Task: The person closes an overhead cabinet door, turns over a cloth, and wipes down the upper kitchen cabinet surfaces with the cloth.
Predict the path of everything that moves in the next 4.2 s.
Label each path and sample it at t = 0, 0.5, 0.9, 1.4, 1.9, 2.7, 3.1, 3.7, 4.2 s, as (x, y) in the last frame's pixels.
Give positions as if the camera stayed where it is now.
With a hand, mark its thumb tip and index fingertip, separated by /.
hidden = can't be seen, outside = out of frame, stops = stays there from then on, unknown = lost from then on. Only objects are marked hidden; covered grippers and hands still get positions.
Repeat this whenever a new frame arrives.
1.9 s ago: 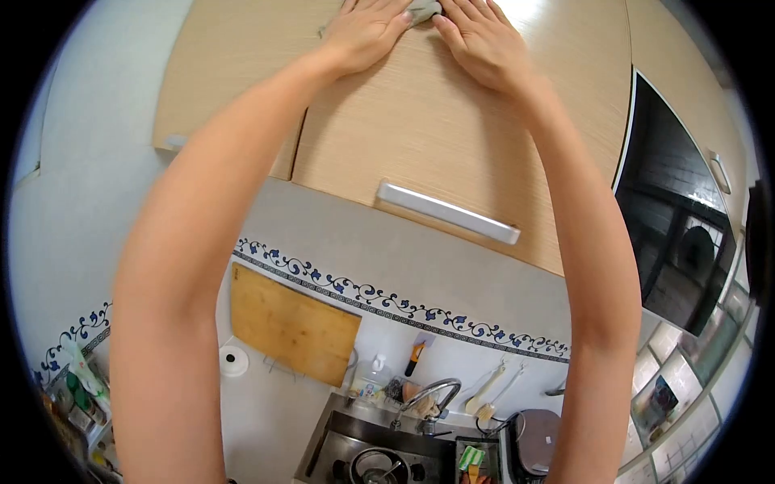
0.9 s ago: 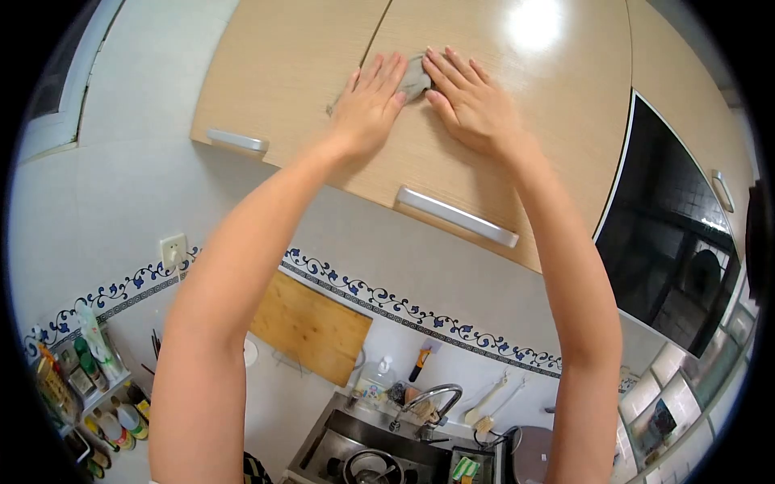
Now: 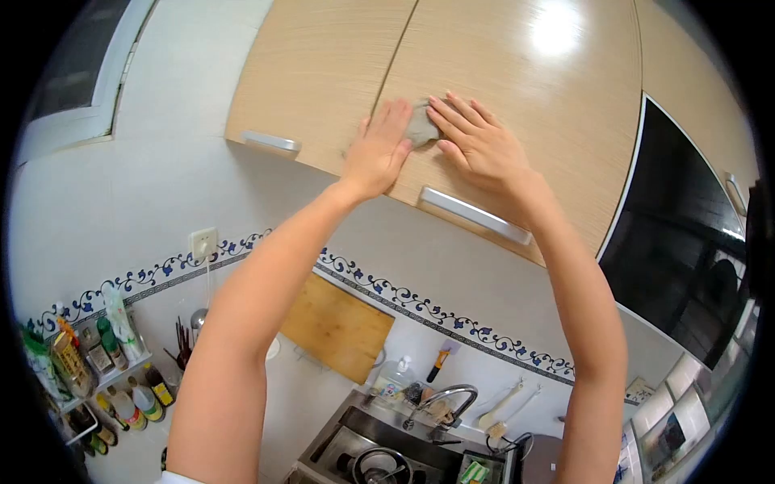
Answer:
grey-green cleaning cloth: (409, 127) (408, 140) (405, 140) (387, 110) (397, 115) (393, 121) (398, 121) (431, 116) (441, 49)
right hand: (437, 143)/(430, 107) (436, 156)/(427, 120) (435, 154)/(426, 120) (419, 124)/(412, 92) (432, 123)/(435, 91) (430, 140)/(436, 106) (441, 139)/(430, 107) (463, 142)/(475, 112) (463, 68)/(477, 43)

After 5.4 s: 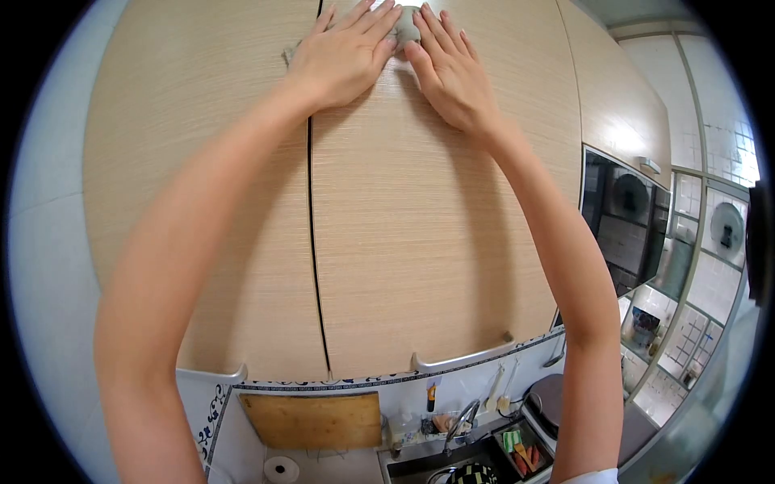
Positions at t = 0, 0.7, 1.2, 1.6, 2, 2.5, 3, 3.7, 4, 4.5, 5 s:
grey-green cleaning cloth: (375, 33) (388, 38) (408, 62) (415, 82) (421, 74) (437, 53) (462, 50) (490, 49) (500, 49) (498, 57) (494, 75)
left hand: (384, 44)/(394, 9) (398, 47)/(401, 12) (421, 83)/(431, 43) (432, 101)/(443, 61) unknown
right hand: (406, 52)/(415, 15) (428, 56)/(430, 26) (459, 87)/(463, 48) (465, 101)/(464, 57) (470, 89)/(471, 51) (477, 61)/(475, 29) (499, 33)/(495, 9) (512, 35)/(510, 12) (517, 47)/(516, 22) (534, 73)/(533, 44) (535, 105)/(533, 71)

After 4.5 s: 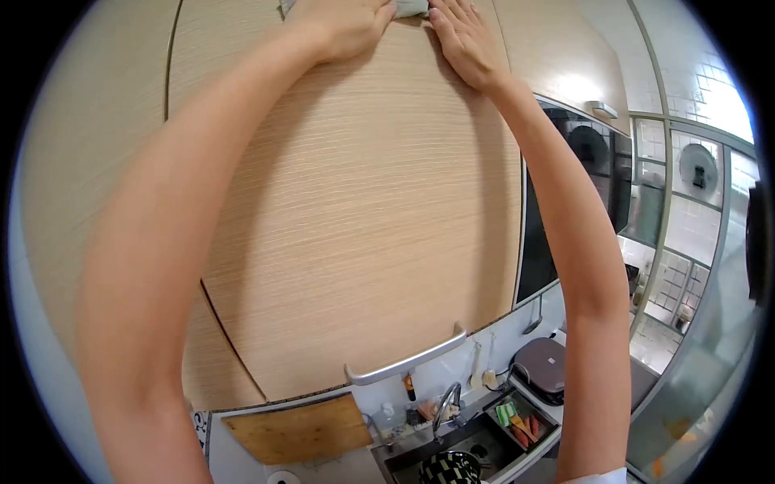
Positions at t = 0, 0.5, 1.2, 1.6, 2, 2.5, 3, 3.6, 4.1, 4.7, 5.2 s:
grey-green cleaning cloth: (387, 7) (379, 26) (385, 46) (402, 34) (407, 36) (414, 38) (419, 40) (418, 98) (333, 137) (177, 159) (116, 163)
left hand: (388, 10)/outside (396, 40)/(401, 5) (402, 57)/(414, 22) (419, 44)/(422, 10) (439, 27)/outside (458, 16)/outside (455, 57)/(458, 25) (441, 120)/(452, 77) (352, 158)/(370, 104) (192, 178)/(198, 118) unknown
right hand: (435, 16)/outside (437, 49)/(432, 14) (445, 61)/(439, 25) (453, 40)/(451, 10) (463, 19)/outside (467, 5)/outside (473, 47)/(472, 17) (470, 110)/(471, 68) (397, 143)/(397, 89) (215, 172)/(218, 96) (149, 167)/(142, 108)

